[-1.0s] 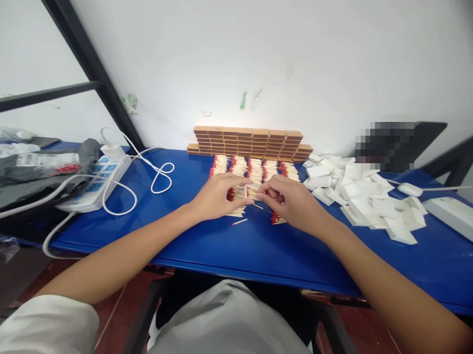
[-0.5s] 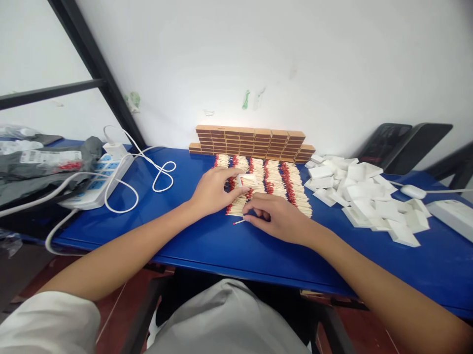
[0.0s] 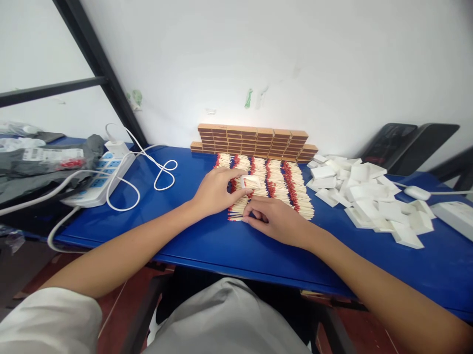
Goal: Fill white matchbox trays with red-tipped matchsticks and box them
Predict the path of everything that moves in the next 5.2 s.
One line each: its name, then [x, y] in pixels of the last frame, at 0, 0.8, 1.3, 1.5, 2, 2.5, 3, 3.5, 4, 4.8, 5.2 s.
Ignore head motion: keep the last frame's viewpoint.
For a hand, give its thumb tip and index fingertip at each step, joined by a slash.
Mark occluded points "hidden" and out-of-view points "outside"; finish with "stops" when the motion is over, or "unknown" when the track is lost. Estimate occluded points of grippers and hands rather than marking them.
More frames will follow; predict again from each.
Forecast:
white matchbox tray: [252, 182] [251, 182] [251, 183] [251, 183] [252, 184] [255, 190] [253, 186] [250, 180] [250, 182] [255, 190] [255, 191]
red-tipped matchstick: [238, 219] [238, 218] [238, 219] [238, 220] [241, 216] [258, 189] hidden hidden hidden hidden hidden
left hand: [251, 190]/[248, 175] [251, 191]/[248, 175] [251, 192]/[248, 176] [252, 193]/[248, 176] [251, 192]/[248, 176] [256, 201]/[258, 183] [254, 197]/[253, 180] [249, 189]/[248, 175] [250, 190]/[247, 175] [258, 202]/[258, 183] [258, 204]/[258, 185]
right hand: [247, 217]/[248, 222] [248, 217]/[250, 221] [245, 218]/[245, 222] [245, 218]/[244, 220] [251, 215]/[252, 219] [266, 189]/[266, 191] [262, 192]/[262, 194] [245, 216]/[245, 219] [247, 216]/[250, 219] [264, 194]/[265, 196] [262, 195]/[262, 200]

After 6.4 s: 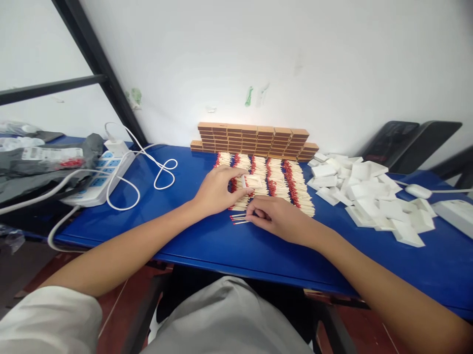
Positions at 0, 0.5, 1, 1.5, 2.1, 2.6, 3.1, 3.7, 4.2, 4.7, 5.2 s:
small bunch of red-tipped matchsticks: [239, 219] [239, 219] [238, 219] [238, 216] [237, 216] [257, 191] hidden hidden hidden hidden hidden
red-tipped matchstick: hidden hidden hidden hidden hidden hidden hidden [238, 219] [239, 220] [238, 219] [247, 209]
left hand: [252, 190]/[249, 175] [252, 191]/[249, 175] [252, 192]/[249, 176] [257, 199]/[256, 181] [251, 188]/[248, 173] [255, 197]/[254, 180] [254, 193]/[251, 177] stops
right hand: [250, 217]/[251, 220] [248, 221]/[253, 226] [246, 221]/[251, 225] [269, 187]/[271, 190] [246, 217]/[246, 218] [262, 192]/[264, 196] [265, 193]/[267, 196] [247, 218]/[250, 221] [250, 208]/[251, 211] [246, 218]/[249, 222] [255, 208]/[258, 212]

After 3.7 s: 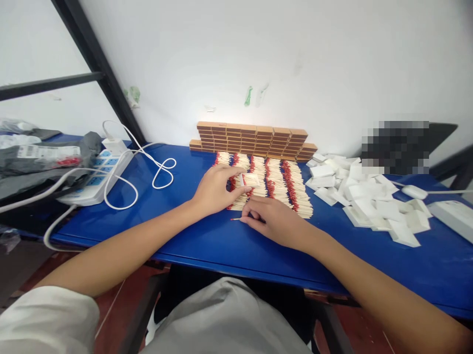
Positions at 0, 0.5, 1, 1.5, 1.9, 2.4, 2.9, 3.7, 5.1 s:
white matchbox tray: [251, 180] [251, 179] [250, 180] [251, 182] [256, 192] [252, 181] stops
red-tipped matchstick: [236, 219] [238, 220] [236, 219] [246, 209] [258, 189] hidden hidden hidden hidden
left hand: [250, 188]/[247, 173] [249, 188]/[248, 173] [251, 188]/[248, 173] [250, 190]/[248, 174] [257, 203]/[258, 185] [252, 190]/[249, 175] stops
right hand: [246, 218]/[248, 221] [248, 208]/[249, 211] [245, 218]/[247, 222] [254, 208]/[257, 212] [264, 193]/[266, 195] [260, 196]/[258, 197] [247, 213]/[247, 216] [251, 211]/[253, 216] [248, 216]/[247, 220]

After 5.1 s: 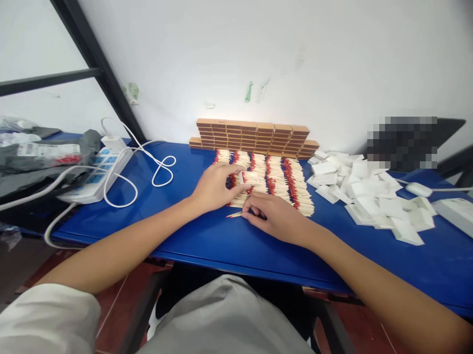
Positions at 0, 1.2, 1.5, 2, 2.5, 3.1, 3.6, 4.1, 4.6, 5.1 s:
white matchbox tray: [251, 178] [250, 181] [254, 185] [256, 188] [255, 189] [251, 178] [251, 179] [250, 179] [254, 186] [253, 183]
red-tipped matchstick: [234, 215] [234, 214] [234, 214] [234, 214] [234, 214] [234, 215] [234, 213] [233, 216] [258, 182] hidden
left hand: [249, 186]/[247, 171] [250, 189]/[248, 174] [255, 195]/[253, 178] [256, 200]/[256, 181] [257, 200]/[256, 182] [251, 187]/[246, 171] [251, 187]/[247, 173] [251, 189]/[248, 173] [255, 195]/[253, 178] [254, 192]/[252, 177]
right hand: [248, 214]/[247, 218] [257, 202]/[258, 205] [264, 190]/[266, 192] [262, 193]/[263, 196] [262, 192]/[264, 195] [244, 216]/[246, 217] [243, 211]/[241, 210] [244, 216]/[244, 218] [268, 184]/[270, 186] [262, 189]/[262, 192]

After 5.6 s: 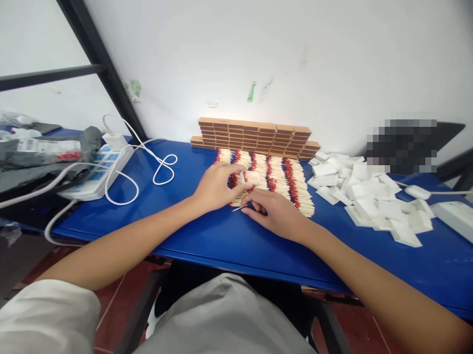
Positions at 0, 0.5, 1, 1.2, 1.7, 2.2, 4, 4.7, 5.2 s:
white matchbox tray: [251, 177] [251, 177] [251, 178] [252, 180] [257, 188] [258, 188] [253, 182] [252, 170] [250, 172]
orange matchbox sleeve: [313, 144] [313, 144] [313, 144] [313, 144] [313, 144] [313, 144] [313, 141] [271, 166] [269, 168]
red-tipped matchstick: [238, 208] [237, 211] [238, 212] [254, 192] hidden hidden hidden hidden hidden
left hand: [252, 186]/[249, 172] [252, 186]/[248, 172] [251, 186]/[249, 172] [252, 188]/[249, 173] [258, 200]/[257, 182] [258, 200]/[258, 182] [254, 190]/[252, 175] [254, 182]/[245, 167] [255, 183]/[245, 168]
right hand: [247, 209]/[246, 210] [248, 210]/[248, 214] [247, 211]/[249, 214] [260, 193]/[262, 196] [265, 188]/[266, 191] [266, 188]/[265, 191] [323, 129]/[329, 143] [277, 160]/[280, 176] [276, 162]/[279, 177]

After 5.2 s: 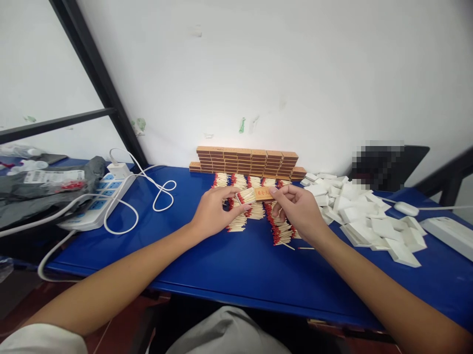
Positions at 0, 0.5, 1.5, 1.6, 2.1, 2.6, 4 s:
orange matchbox sleeve: [263, 194] [262, 198] [250, 208] [250, 208] [191, 160] [192, 161] [195, 160]
left hand: [251, 207]/[241, 193] [252, 212]/[245, 195] [255, 228]/[247, 202] [256, 227]/[247, 202] [191, 166]/[187, 160] [193, 164]/[187, 159] [218, 192]/[219, 188]
right hand: [269, 187]/[274, 200] [267, 189]/[274, 201] [253, 208]/[248, 190] [253, 208]/[249, 190] [282, 181]/[274, 179] [275, 189]/[267, 193] [305, 194]/[311, 185]

